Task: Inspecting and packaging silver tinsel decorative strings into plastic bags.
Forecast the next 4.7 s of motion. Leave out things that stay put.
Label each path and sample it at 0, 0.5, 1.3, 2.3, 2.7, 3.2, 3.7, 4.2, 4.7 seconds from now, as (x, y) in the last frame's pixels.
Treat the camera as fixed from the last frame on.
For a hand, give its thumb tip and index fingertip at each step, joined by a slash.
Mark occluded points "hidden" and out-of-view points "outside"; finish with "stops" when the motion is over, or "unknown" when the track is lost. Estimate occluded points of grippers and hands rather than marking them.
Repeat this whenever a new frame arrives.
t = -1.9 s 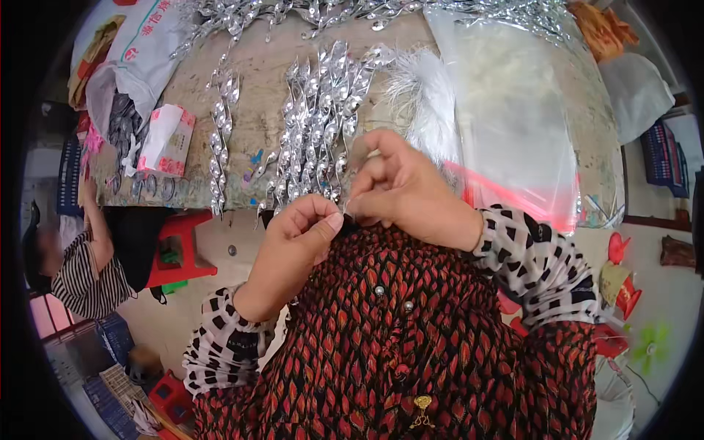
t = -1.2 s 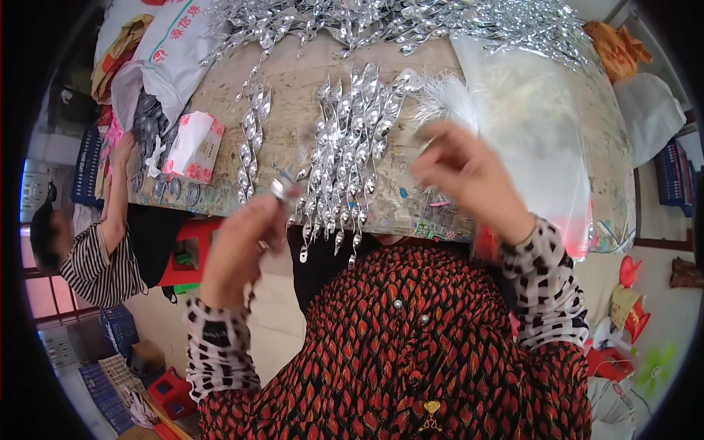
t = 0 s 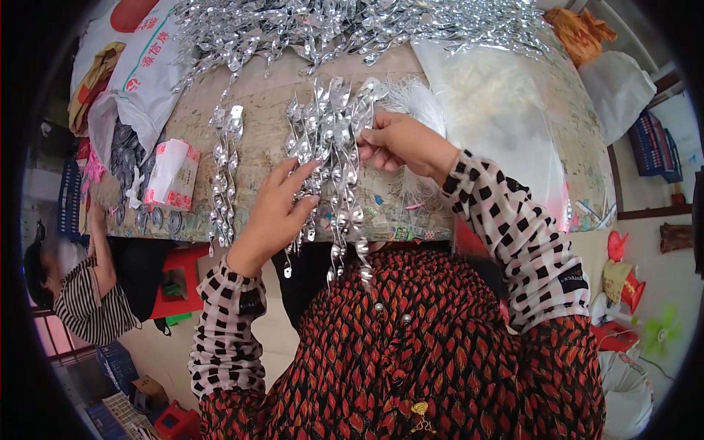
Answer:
twisted silver strip: (352, 187) (334, 177) (304, 171) (364, 186) (355, 188) (355, 180) (353, 173) (348, 175) (350, 184)
left hand: (313, 199)/(312, 165) (351, 181)/(329, 129) (306, 145)/(322, 146) (397, 178)/(394, 178) (386, 176)/(384, 178) (388, 171)/(385, 175) (385, 169)/(384, 169) (385, 172)/(385, 174) (385, 186)/(385, 186)
right hand: (364, 131)/(361, 141) (350, 125)/(354, 134) (415, 178)/(407, 173) (397, 167)/(398, 161) (405, 158)/(409, 151) (418, 170)/(417, 163) (438, 142)/(430, 112) (404, 171)/(395, 170) (412, 154)/(406, 152)

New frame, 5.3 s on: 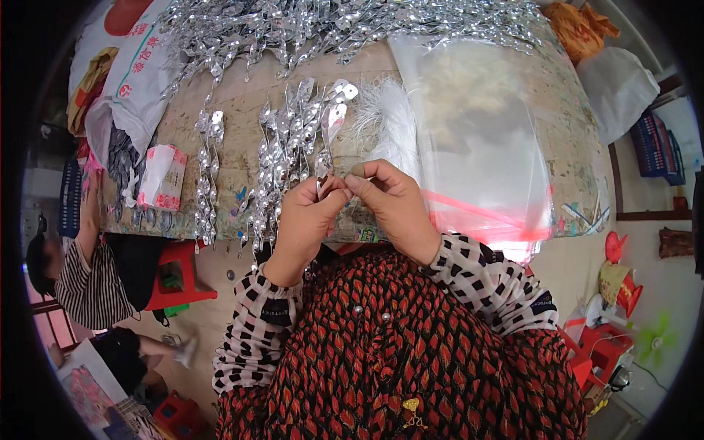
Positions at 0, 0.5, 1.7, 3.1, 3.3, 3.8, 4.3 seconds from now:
twisted silver strip: (320, 189) (311, 191) (314, 199) (328, 211) (326, 211) (329, 210) (338, 207)
thin white string: (345, 184) (350, 184) (350, 203) (350, 200) (346, 199) (344, 197) (352, 196)
left hand: (345, 189)/(346, 190) (340, 190)/(342, 182) (341, 203)/(342, 201) (326, 208)/(337, 196) (324, 210)/(334, 196) (329, 216)/(336, 198) (339, 223)/(339, 198)
right hand: (353, 182)/(351, 178) (358, 196)/(358, 189) (358, 206)/(360, 198) (358, 202)/(359, 198) stops

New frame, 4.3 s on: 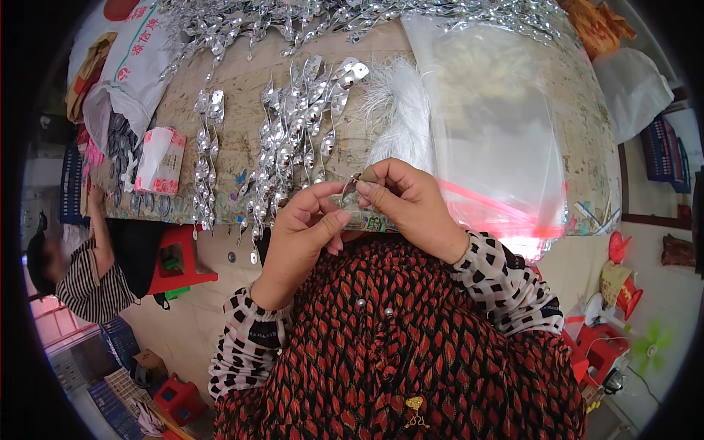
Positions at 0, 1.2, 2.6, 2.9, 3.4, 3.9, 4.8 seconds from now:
twisted silver strip: (343, 195) (336, 218) (313, 220) (320, 236) (316, 240) hidden hidden
thin white string: (359, 183) (372, 177) (364, 188) (328, 212) (338, 228) stops
left hand: (344, 213)/(345, 185) (337, 223)/(351, 190) (310, 235)/(320, 200) (315, 253)/(330, 215) (313, 261)/(327, 227) (330, 257)/(337, 228) (331, 237)/(336, 238)
right hand: (363, 189)/(361, 187) (390, 164)/(395, 160) (404, 159)/(398, 132) (333, 220)/(312, 186) (357, 233)/(347, 221) (342, 258)/(341, 254) (358, 245)/(347, 233)

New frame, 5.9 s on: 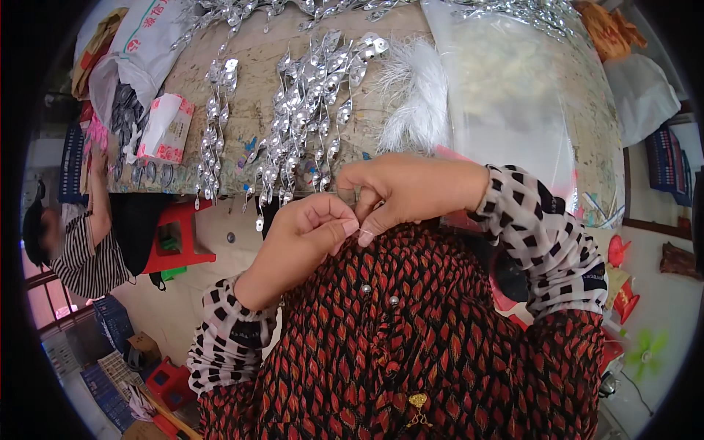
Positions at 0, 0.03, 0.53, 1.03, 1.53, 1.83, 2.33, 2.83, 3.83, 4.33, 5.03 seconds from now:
twisted silver strip: hidden hidden hidden (212, 214) (213, 97) (200, 133) stops
twisted silver strip: hidden hidden hidden hidden hidden (336, 134) (337, 130) (317, 128) (264, 171) (312, 180) (351, 173)
thin white string: (363, 231) (362, 231) (357, 183) hidden hidden hidden hidden hidden hidden hidden hidden
left hand: (349, 224)/(351, 225) (348, 222)/(351, 223) (325, 215)/(329, 220) (219, 137)/(226, 116) (222, 85)/(214, 71) (293, 117)/(279, 82) (315, 144)/(293, 95) (308, 135)/(287, 91) (276, 156)/(289, 143) (340, 177)/(338, 180) (377, 160)/(383, 166)
right hand: (362, 231)/(349, 201) (362, 239)/(348, 208) (453, 83)/(466, 55) (365, 194)/(350, 163) (379, 214)/(373, 207) (365, 192)/(366, 184) (334, 135)/(351, 141) (326, 112)/(330, 124) (350, 162)/(352, 151) (398, 157)/(394, 150) (395, 146)/(391, 150)

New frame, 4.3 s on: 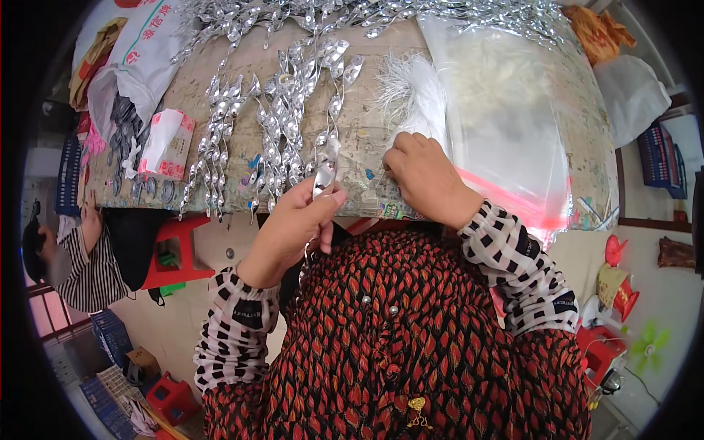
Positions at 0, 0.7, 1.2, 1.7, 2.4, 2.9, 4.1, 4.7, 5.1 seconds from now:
twisted silver strip: (318, 198) (356, 190) (366, 186) (335, 190) (360, 188) (346, 187) (366, 189) (354, 192) (316, 207)
thin white string: hidden (388, 176) (393, 185) (364, 205) (375, 173) (374, 178) (374, 179) (367, 173) (354, 173)
left hand: (344, 194)/(342, 196) (380, 177)/(385, 182) (387, 191)/(388, 198) (361, 202)/(356, 203) (357, 205)/(365, 210) (338, 191)/(353, 176) (357, 207)/(361, 180) (346, 213)/(350, 183) (321, 218)/(324, 187)
right hand: (399, 172)/(395, 165) (396, 162)/(393, 166) (395, 158)/(394, 159) (379, 202)/(371, 189) (381, 181)/(379, 182) (386, 186)/(388, 186) (381, 186)/(386, 161) (374, 172)/(372, 159) (379, 161)/(382, 155)

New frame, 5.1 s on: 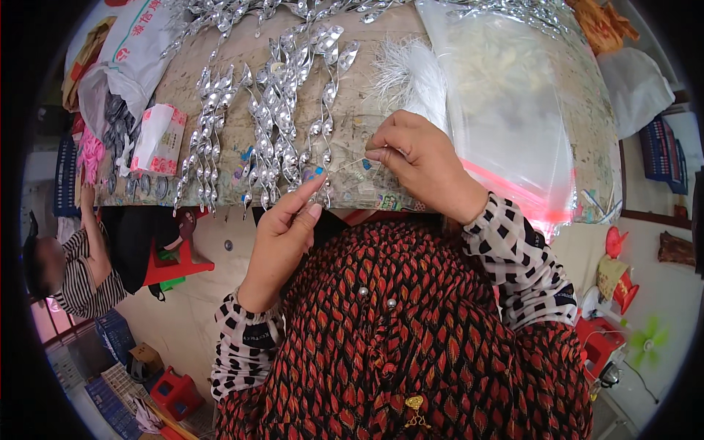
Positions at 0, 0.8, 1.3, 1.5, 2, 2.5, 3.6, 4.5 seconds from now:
twisted silver strip: (311, 200) (332, 209) (318, 216) (313, 235) (329, 297) hidden hidden hidden
thin white string: (351, 164) (369, 192) (361, 182) (371, 192) (355, 239) (375, 223) (362, 231) (351, 208)
left hand: (317, 211)/(320, 178) (331, 222)/(341, 194) (321, 230)/(328, 199) (304, 253)/(319, 231) (338, 262)/(368, 261) (349, 230)/(361, 237) (346, 232)/(353, 236) (338, 227)/(344, 219)
right hand: (378, 150)/(381, 144) (398, 195)/(393, 193) (397, 184)/(393, 176) (391, 171)/(386, 180) (368, 230)/(370, 230) (390, 208)/(396, 205) (380, 232)/(371, 212) (377, 230)/(360, 224)

